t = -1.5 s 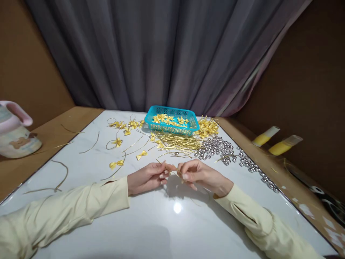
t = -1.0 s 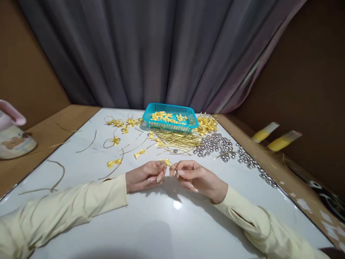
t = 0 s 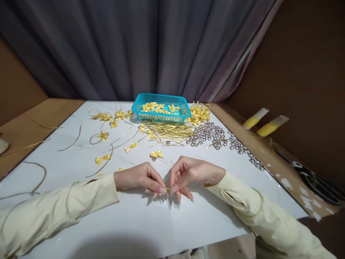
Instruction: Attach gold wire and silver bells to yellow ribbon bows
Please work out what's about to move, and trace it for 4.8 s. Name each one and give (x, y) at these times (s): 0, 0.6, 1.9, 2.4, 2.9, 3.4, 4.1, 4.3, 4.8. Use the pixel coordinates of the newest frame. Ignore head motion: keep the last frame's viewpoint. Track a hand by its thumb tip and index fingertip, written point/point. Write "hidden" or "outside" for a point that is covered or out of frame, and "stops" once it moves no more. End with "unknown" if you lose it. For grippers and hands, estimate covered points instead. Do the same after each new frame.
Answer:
gold wire: (168, 189) (169, 194) (172, 199) (171, 196) (172, 193) (170, 190) (172, 191) (172, 190) (170, 188)
left hand: (165, 193)/(165, 197) (165, 194)/(167, 198) (170, 200)/(172, 203) (170, 199)/(172, 202) (171, 195)/(168, 199) (171, 195)/(169, 196) (172, 195)/(168, 199) (172, 193)/(168, 198) (172, 192)/(167, 196)
right hand: (173, 192)/(174, 193) (173, 198)/(171, 198) (176, 206)/(175, 204) (175, 203)/(176, 201) (175, 204)/(173, 199) (172, 196)/(173, 198) (176, 201)/(172, 198) (175, 198)/(173, 197) (172, 191)/(171, 193)

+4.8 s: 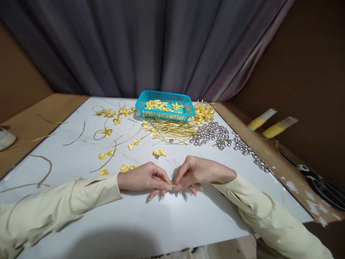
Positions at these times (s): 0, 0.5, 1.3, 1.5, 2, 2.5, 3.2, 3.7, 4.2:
yellow ribbon bow: (160, 153) (160, 153) (162, 154) (167, 159) (168, 164) (172, 166) (175, 167) stops
gold wire: (173, 186) (171, 169) (170, 165) (168, 168) (168, 171) hidden hidden hidden hidden
left hand: (175, 190)/(170, 195) (171, 171)/(172, 176) (164, 155)/(160, 158) (168, 161)/(166, 163) (167, 166)/(170, 168) (171, 170)/(170, 170) (171, 164)/(171, 170) stops
right hand: (175, 189)/(174, 191) (172, 169)/(170, 174) (174, 168)/(173, 172) (172, 171)/(171, 173) (174, 164)/(174, 170) (175, 165)/(174, 170) (178, 165)/(175, 171) (179, 166)/(176, 172) (181, 162)/(177, 163)

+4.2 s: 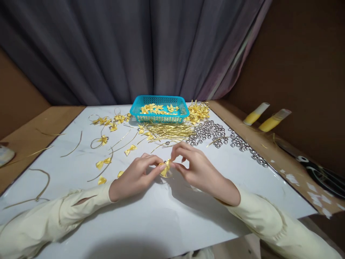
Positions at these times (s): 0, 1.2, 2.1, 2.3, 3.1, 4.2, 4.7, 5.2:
yellow ribbon bow: (166, 168) (165, 163) (164, 172) (164, 173) (165, 174) (168, 175) (166, 164) (162, 151)
left hand: (165, 165)/(165, 171) (163, 161)/(164, 167) (167, 167)/(165, 176) (167, 168)/(165, 176) (168, 176)/(166, 177) (167, 175)/(167, 177) (165, 163)/(164, 168) (161, 153)/(161, 158)
right hand: (176, 163)/(171, 165) (166, 167)/(171, 161) (168, 165)/(168, 169) (169, 167)/(167, 170) (170, 167)/(169, 172) (174, 168)/(172, 176) (176, 162)/(172, 163) (165, 164)/(162, 158)

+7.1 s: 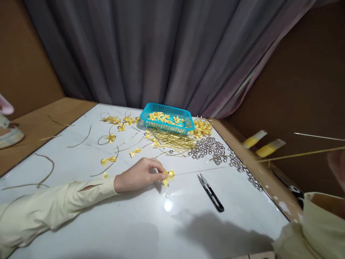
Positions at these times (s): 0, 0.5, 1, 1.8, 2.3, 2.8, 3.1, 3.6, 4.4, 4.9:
yellow ribbon bow: (168, 176) (172, 185) (172, 196) (174, 194) (174, 191) (173, 194) (175, 194) (174, 197) (174, 198) (173, 200)
left hand: (172, 175)/(167, 181) (171, 184)/(168, 189) (170, 196)/(168, 199) (170, 193)/(171, 197) (171, 191)/(167, 196) (170, 194)/(167, 198) (172, 193)/(173, 198) (172, 197)/(173, 202) (174, 196)/(172, 201) (173, 200)/(172, 205)

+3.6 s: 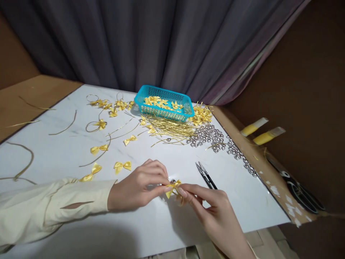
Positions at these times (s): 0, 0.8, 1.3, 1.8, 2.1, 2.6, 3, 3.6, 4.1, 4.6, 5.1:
yellow ribbon bow: (174, 188) (173, 188) (172, 190) (172, 192) (173, 193) (173, 186) (172, 182) (173, 180) (173, 179) (171, 190) (173, 189)
sewing needle with yellow thread: hidden hidden hidden hidden hidden (183, 185) (185, 184) (189, 182) (193, 180) (179, 175) (176, 183)
left hand: (171, 188)/(172, 192) (173, 186)/(171, 191) (172, 191)/(171, 195) (173, 193)/(171, 197) (173, 193)/(173, 199) (172, 186)/(170, 192) (172, 182)/(167, 189) (172, 179)/(170, 186) (172, 179)/(169, 186) (173, 189)/(171, 194) (173, 187)/(174, 195)
right hand: (180, 191)/(171, 190) (183, 191)/(174, 187) (186, 191)/(174, 190) (179, 191)/(173, 191) (181, 189)/(174, 191) (200, 191)/(184, 190) (211, 194)/(211, 206) (190, 188)/(185, 179) (190, 189)/(184, 194) (183, 183)/(177, 188) (178, 184)/(177, 190)

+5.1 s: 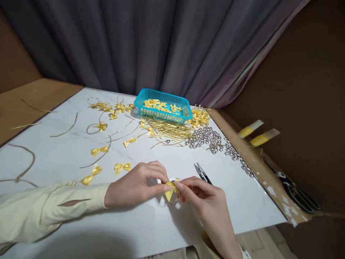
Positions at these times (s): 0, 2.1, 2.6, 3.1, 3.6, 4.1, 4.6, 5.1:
yellow ribbon bow: (171, 189) (162, 148) (151, 135) (167, 157) (177, 182) stops
gold wire: hidden (165, 150) (167, 157) (169, 165) (179, 195) stops
sewing needle with yellow thread: (175, 183) hidden hidden hidden (192, 185) (185, 185) (185, 192) (185, 187)
left hand: (172, 187)/(173, 194) (161, 148)/(158, 152) (153, 134)/(150, 137) (164, 155)/(163, 160) (173, 179)/(171, 186) stops

